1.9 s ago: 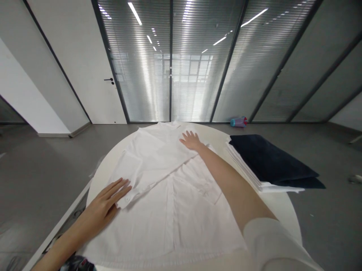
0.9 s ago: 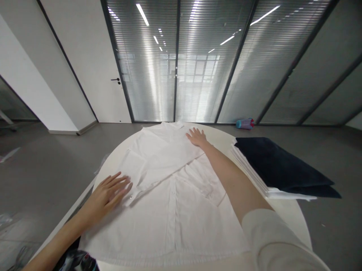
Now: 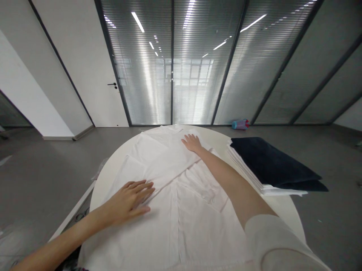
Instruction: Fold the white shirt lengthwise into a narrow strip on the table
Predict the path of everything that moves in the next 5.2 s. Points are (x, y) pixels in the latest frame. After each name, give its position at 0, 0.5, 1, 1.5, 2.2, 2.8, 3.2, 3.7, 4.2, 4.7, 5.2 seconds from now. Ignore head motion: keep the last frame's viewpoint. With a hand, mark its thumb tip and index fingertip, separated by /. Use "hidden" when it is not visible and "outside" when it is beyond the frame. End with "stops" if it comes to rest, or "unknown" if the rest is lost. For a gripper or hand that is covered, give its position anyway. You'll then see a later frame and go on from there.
left hand: (149, 207)/(157, 189) (174, 144)/(175, 139) (170, 125)/(167, 125) (167, 131)/(166, 129) (162, 136)/(165, 137) (176, 142)/(176, 138) (175, 139)/(175, 139) (171, 138)/(172, 137) (177, 142)/(177, 138) (175, 141)/(173, 138) (162, 190)/(169, 172)
right hand: (182, 140)/(184, 136) (176, 161)/(176, 153) (177, 163)/(176, 155) (176, 164)/(176, 155) (184, 134)/(185, 132) (176, 139)/(179, 137) (177, 138)/(181, 136) (177, 139)/(181, 136) (177, 138)/(182, 135) (180, 138)/(182, 135) (197, 183)/(191, 170)

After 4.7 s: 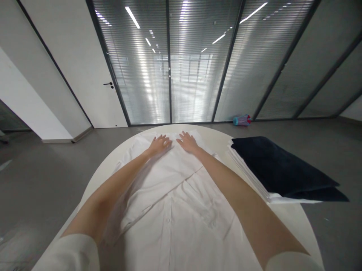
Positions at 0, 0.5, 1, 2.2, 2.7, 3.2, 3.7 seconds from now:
white shirt: (170, 193) (172, 198) (173, 198) (166, 203) (169, 200) (156, 197) (138, 208)
left hand: (171, 142)/(170, 139) (155, 200)/(164, 179) unknown
right hand: (176, 139)/(179, 135) (194, 190)/(188, 175) (200, 181)/(193, 169) (234, 226)/(234, 210) (211, 132)/(213, 129) (200, 136)/(203, 134) unknown

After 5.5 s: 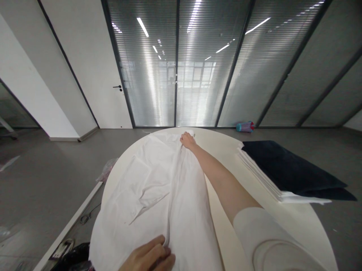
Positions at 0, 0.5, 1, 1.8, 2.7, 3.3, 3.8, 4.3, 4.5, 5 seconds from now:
white shirt: (162, 197) (162, 197) (161, 198) (164, 195) (179, 198) (178, 184) (185, 189) (198, 196) (201, 195) (202, 196)
right hand: (182, 139)/(181, 140) (179, 139)/(180, 140) (177, 138)/(179, 137) (188, 137)/(196, 135) (193, 157)/(193, 153) (116, 236)/(114, 240) (145, 254)/(161, 257) (222, 259)/(222, 262) (238, 249)/(237, 254) (244, 256)/(243, 261)

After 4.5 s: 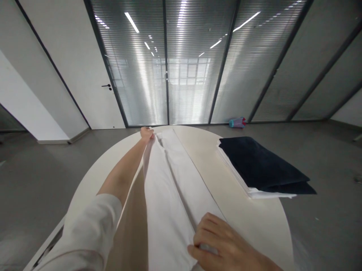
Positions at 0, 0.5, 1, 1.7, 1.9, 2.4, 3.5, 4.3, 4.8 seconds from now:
white shirt: (176, 194) (179, 195) (179, 195) (181, 198) (181, 198) (183, 198) (180, 201) (181, 211) (181, 212)
left hand: (153, 133)/(150, 131) (158, 137)/(158, 135) (161, 139)/(162, 138) (174, 148)/(173, 143) (180, 157)/(180, 151) (186, 152)/(184, 153) outside/(200, 244) (166, 249)/(179, 217) (138, 244)/(164, 242)
right hand: (194, 250)/(193, 255) (205, 254)/(202, 261) (209, 264)/(202, 268) (199, 268)/outside outside outside (202, 224)/(195, 199) (203, 227)/(194, 204) (226, 223)/(209, 218)

